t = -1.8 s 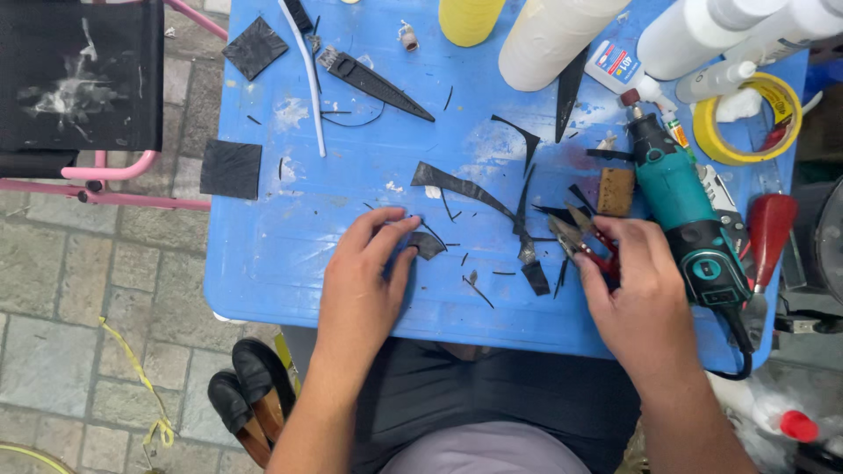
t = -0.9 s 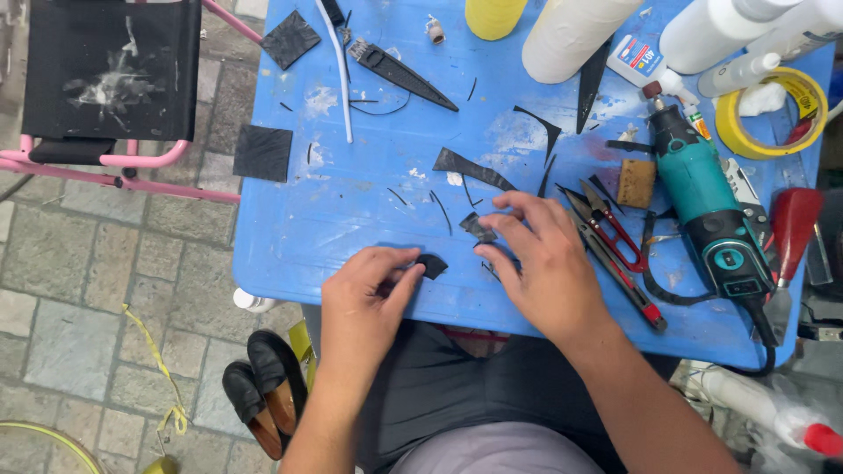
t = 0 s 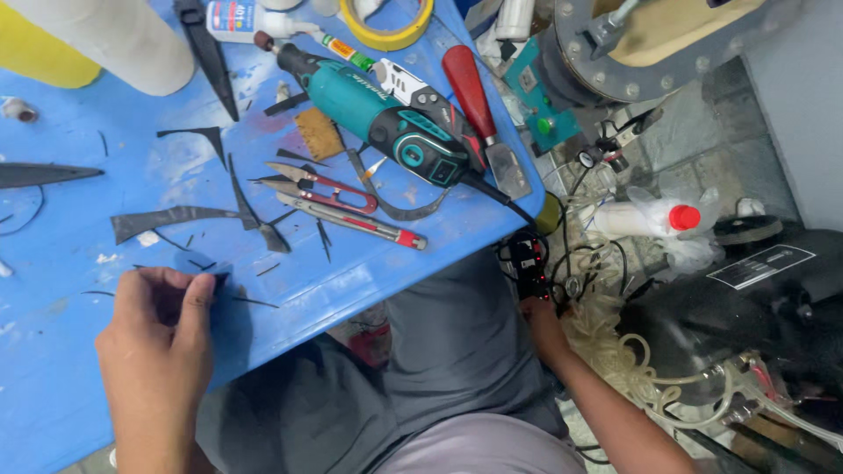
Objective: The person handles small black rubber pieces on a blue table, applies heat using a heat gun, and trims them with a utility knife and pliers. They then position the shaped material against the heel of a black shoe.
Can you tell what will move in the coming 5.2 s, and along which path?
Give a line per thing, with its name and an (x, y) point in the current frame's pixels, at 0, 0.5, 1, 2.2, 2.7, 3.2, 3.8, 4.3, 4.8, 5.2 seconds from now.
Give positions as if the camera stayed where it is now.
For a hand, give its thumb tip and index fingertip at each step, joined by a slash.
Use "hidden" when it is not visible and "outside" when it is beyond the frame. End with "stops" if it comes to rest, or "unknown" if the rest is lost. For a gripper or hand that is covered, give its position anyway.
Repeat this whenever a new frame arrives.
dark blue heat gun: hidden hidden hidden (381, 430) (275, 372) (175, 335) (346, 266) (497, 225) (670, 228) (669, 172)
narrow black rubber piece: (217, 280) (144, 345) (134, 319) stops
left hand: (210, 272)/(190, 280) (125, 341)/(113, 337) (120, 301)/(108, 294) outside/(357, 387) outside/(196, 401) outside/(172, 329) (267, 402)/(323, 263) (478, 310)/(497, 236) (609, 267)/(648, 251) (646, 237)/(662, 196)
right hand: (521, 308)/(519, 300) (510, 340)/(512, 323) (518, 332)/(524, 304) (428, 451)/(363, 417) (421, 350)/(368, 323) (402, 451)/(403, 438) (512, 296)/(572, 275) (627, 264)/(614, 268) (798, 248)/(769, 236) unknown

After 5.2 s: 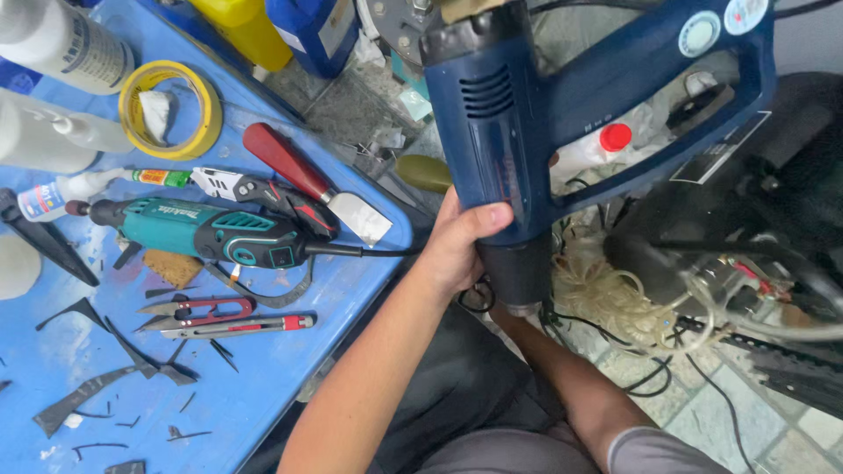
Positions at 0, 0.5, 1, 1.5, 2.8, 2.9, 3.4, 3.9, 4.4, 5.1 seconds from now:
dark blue heat gun: (507, 138) (525, 105) (547, 106) (530, 115) (548, 138) (541, 139) (338, 338) (182, 345) (24, 397) outside
wide black rubber piece: outside outside outside outside outside outside outside outside outside (174, 458)
narrow black rubber piece: (126, 469) (126, 469) (126, 469) (126, 469) (126, 469) (126, 469) (126, 469) (143, 454) (159, 440) (179, 429)
left hand: (502, 212)/(525, 155) (524, 217)/(508, 123) (550, 218)/(512, 100) (538, 223)/(502, 126) (537, 243)/(506, 156) (534, 251)/(503, 162) (369, 460)/(298, 331) outside (185, 473)/(142, 453) (186, 455)/(165, 437)

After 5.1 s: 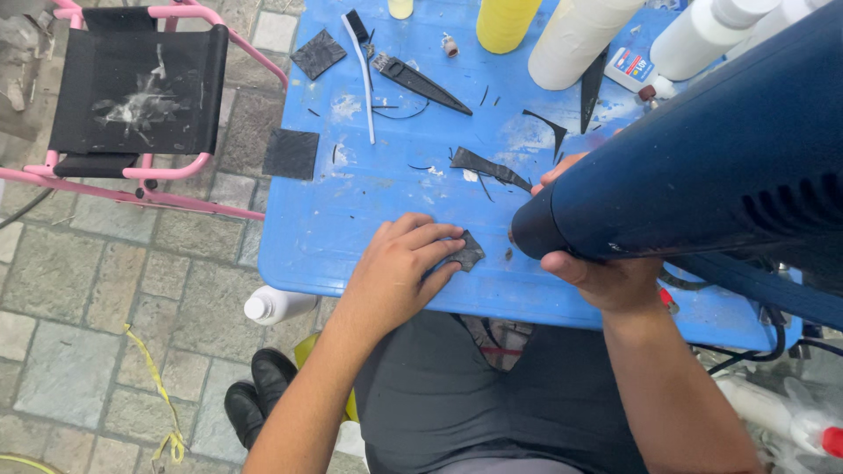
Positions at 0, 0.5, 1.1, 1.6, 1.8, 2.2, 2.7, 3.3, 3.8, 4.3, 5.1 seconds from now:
dark blue heat gun: (711, 171) (733, 177) (733, 180) (771, 211) (817, 227) outside outside (838, 246) (819, 248) (836, 243) outside
wide black rubber piece: (459, 262) (468, 264) (460, 255) (470, 254) (472, 248) (485, 220) (503, 182) (437, 189) (425, 192) (459, 229) (455, 227)
narrow black rubber piece: (468, 250) (482, 251) hidden hidden hidden hidden (478, 234) stops
left hand: (453, 270)/(459, 244) (452, 271)/(476, 256) (459, 278)/(456, 247) (476, 273)/(485, 240) (479, 270)/(486, 239) (526, 249)/(533, 220) (503, 199)/(522, 173) (450, 177)/(460, 155) (429, 201)/(414, 177) (474, 250)/(445, 243) (574, 234)/(581, 210)
right hand: (538, 261)/(575, 172) (564, 265)/(620, 155) (559, 270)/(634, 153) (626, 285)/(718, 155) (704, 293)/(787, 168) (764, 296)/outside (752, 297)/outside (730, 290)/(822, 190) (705, 286)/(807, 192) (746, 288)/(822, 181) (797, 435)/(841, 304)

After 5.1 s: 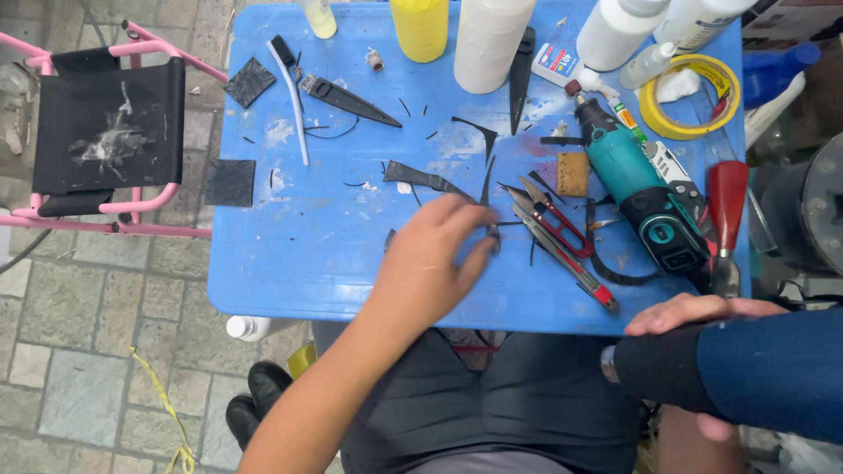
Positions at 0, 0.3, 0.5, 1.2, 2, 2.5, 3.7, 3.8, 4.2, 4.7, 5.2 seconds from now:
dark blue heat gun: (764, 375) (764, 389) (770, 388) (685, 313) (686, 315) (685, 313) (531, 139) (528, 136) (555, 163) (537, 174) (524, 185)
red-handled thread snips: (553, 217) (578, 242) (570, 246) (351, 303) (348, 304) (386, 288) (387, 285) (389, 284) (388, 285) (389, 286) (392, 292)
left hand: (486, 245)/(488, 221) (566, 231)/(591, 221) (564, 231)/(590, 231) (347, 312)/(325, 289) (352, 327)/(335, 328) (389, 318)/(375, 317) (392, 318)/(385, 297) (394, 317)/(387, 297) (394, 318)/(388, 298) (391, 321)/(387, 309) (396, 318)/(390, 305)
right hand: (708, 430)/(742, 295) (663, 433)/(710, 312) (659, 424)/(714, 304) (622, 350)/(667, 250) (617, 350)/(668, 252) (612, 349)/(668, 249) (418, 263)/(422, 156) (433, 267)/(432, 145) (433, 275)/(451, 140) (414, 293)/(405, 224) (421, 274)/(416, 189)

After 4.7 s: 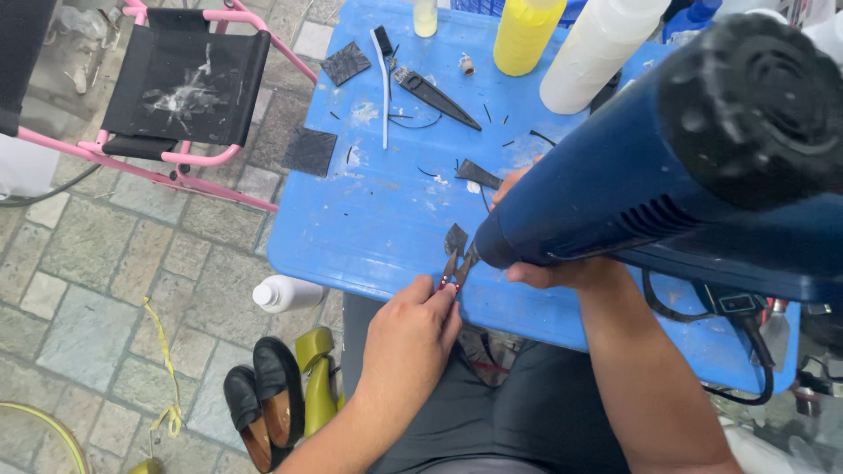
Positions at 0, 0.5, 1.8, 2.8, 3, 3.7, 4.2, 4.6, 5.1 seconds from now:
dark blue heat gun: (645, 184) (622, 195) (606, 168) (662, 200) (645, 151) (638, 182) (665, 161) (643, 166) (681, 134)
red-handled thread snips: (453, 274) (451, 283) (460, 277) (457, 273) (456, 272) (470, 260) (471, 263) stops
left hand: (456, 306)/(451, 294) (456, 306)/(450, 293) (464, 306)/(458, 292) (460, 303)/(452, 290) (460, 301)/(452, 288) (466, 296)/(458, 279) (461, 287)/(460, 276) (462, 281)/(461, 263) (463, 285)/(449, 275)
right hand: (491, 280)/(498, 212) (496, 265)/(511, 182) (509, 251)/(509, 198) (518, 275)/(549, 175) (518, 260)/(521, 189) (498, 253)/(518, 189) (519, 254)/(531, 184) (506, 246)/(530, 181) (531, 220)/(558, 163)

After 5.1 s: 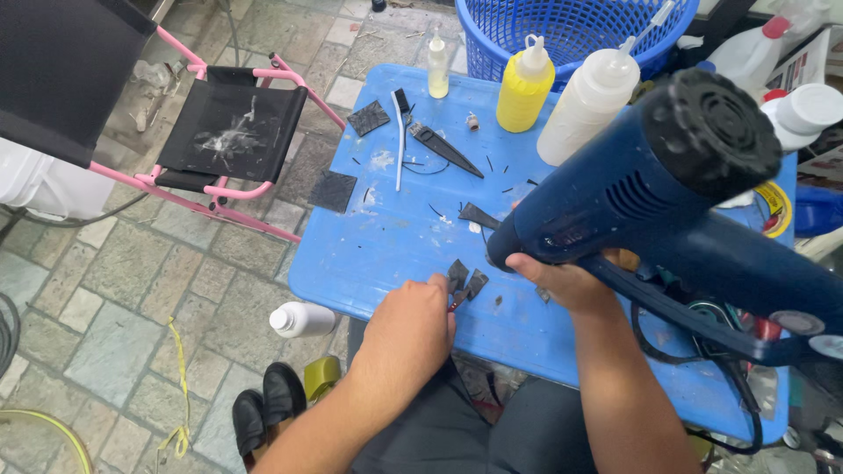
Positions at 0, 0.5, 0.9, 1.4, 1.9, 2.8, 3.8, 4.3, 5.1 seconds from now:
dark blue heat gun: (632, 191) (626, 211) (609, 204) (605, 207) (619, 213) (627, 198) (622, 191) (641, 202) (624, 204)
red-handled thread snips: (456, 300) (452, 301) (451, 302) (450, 302) (449, 304) (448, 306) (446, 306) (444, 304) (437, 303)
right hand: (505, 259)/(531, 210) (496, 274)/(515, 219) (489, 271)/(513, 223) (487, 279)/(510, 224) (489, 273)/(511, 223) (514, 299)/(516, 241) (503, 269)/(523, 223) (503, 272)/(518, 222) (498, 299)/(498, 243)

